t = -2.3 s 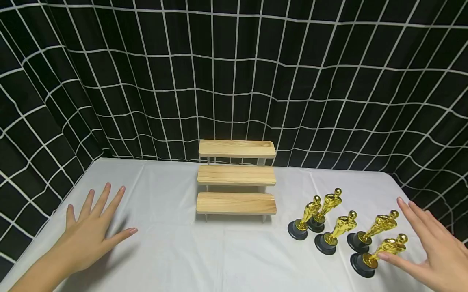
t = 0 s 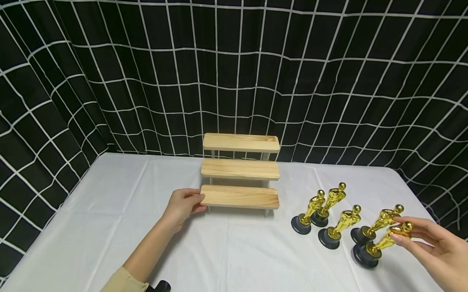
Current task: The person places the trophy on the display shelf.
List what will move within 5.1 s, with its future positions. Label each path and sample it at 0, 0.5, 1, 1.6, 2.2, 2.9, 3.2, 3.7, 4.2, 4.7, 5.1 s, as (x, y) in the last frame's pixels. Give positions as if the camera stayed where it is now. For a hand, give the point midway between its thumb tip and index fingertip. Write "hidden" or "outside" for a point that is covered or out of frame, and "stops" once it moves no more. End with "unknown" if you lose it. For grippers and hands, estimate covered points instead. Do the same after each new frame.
gold statuette trophy with black base: (383, 243) (381, 241) (367, 229) (344, 213) (316, 196) (283, 175) (272, 165) (262, 151) (252, 138) (243, 130) (238, 123)
right hand: (391, 221) (386, 214) (376, 204) (356, 189) (328, 174) (295, 153) (285, 143) (273, 130) (264, 119) (253, 110) (248, 105)

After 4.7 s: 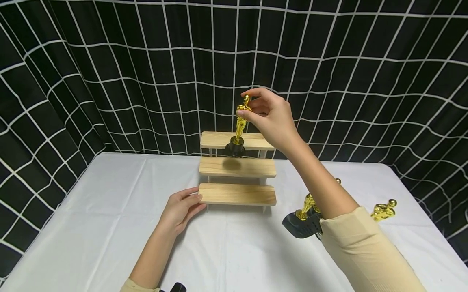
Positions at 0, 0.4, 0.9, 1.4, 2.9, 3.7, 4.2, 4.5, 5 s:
gold statuette trophy with black base: (240, 128) (235, 121) (230, 115) stops
right hand: (250, 109) (244, 104) (239, 98) (235, 99) (240, 103) (255, 116) (258, 124) (259, 130) (264, 142)

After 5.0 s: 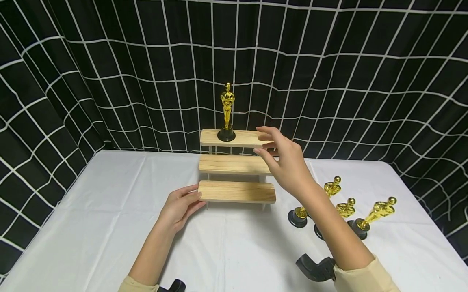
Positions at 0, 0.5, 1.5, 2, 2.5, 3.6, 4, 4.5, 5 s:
right hand: (264, 140) (272, 150) (308, 162) (325, 170) (339, 176) (342, 194) (342, 200) (342, 200) (347, 193)

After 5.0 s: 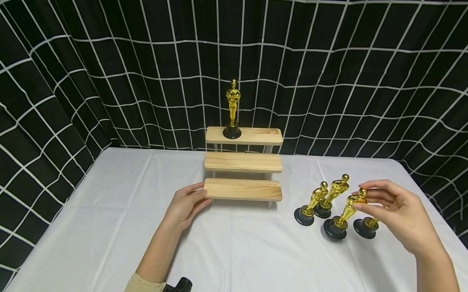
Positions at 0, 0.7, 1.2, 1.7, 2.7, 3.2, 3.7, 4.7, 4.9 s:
gold statuette trophy with black base: (347, 214) (351, 209) (352, 204) (354, 201) (362, 185) (364, 174) (360, 162) (333, 144) (326, 141)
right hand: (355, 192) (362, 188) (364, 186) (365, 182) (376, 162) (378, 151) (374, 139) (346, 123) (339, 120)

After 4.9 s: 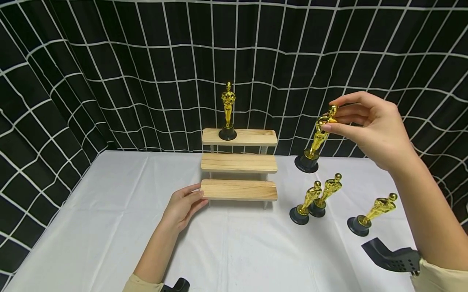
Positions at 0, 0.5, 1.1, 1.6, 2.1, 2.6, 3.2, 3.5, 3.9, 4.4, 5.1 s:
gold statuette trophy with black base: (317, 141) (305, 134) (293, 126) (281, 121) (271, 117) (265, 115) (260, 113) stops
right hand: (330, 121) (317, 114) (304, 107) (292, 102) (282, 99) (275, 99) (270, 97) (269, 98) (268, 97) (270, 96) (284, 105)

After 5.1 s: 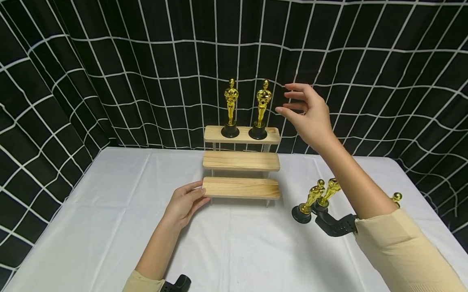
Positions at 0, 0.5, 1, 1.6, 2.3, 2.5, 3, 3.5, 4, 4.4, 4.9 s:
gold statuette trophy with black base: (310, 201) (310, 201) (310, 201) (310, 201) (310, 201) (310, 201) (309, 201) (309, 202) (307, 197) (307, 190) (305, 184)
right hand: (287, 103) (293, 116) (297, 130) (306, 150) (306, 173) (309, 178) (314, 181) (315, 183) (315, 177) (315, 170) (312, 163)

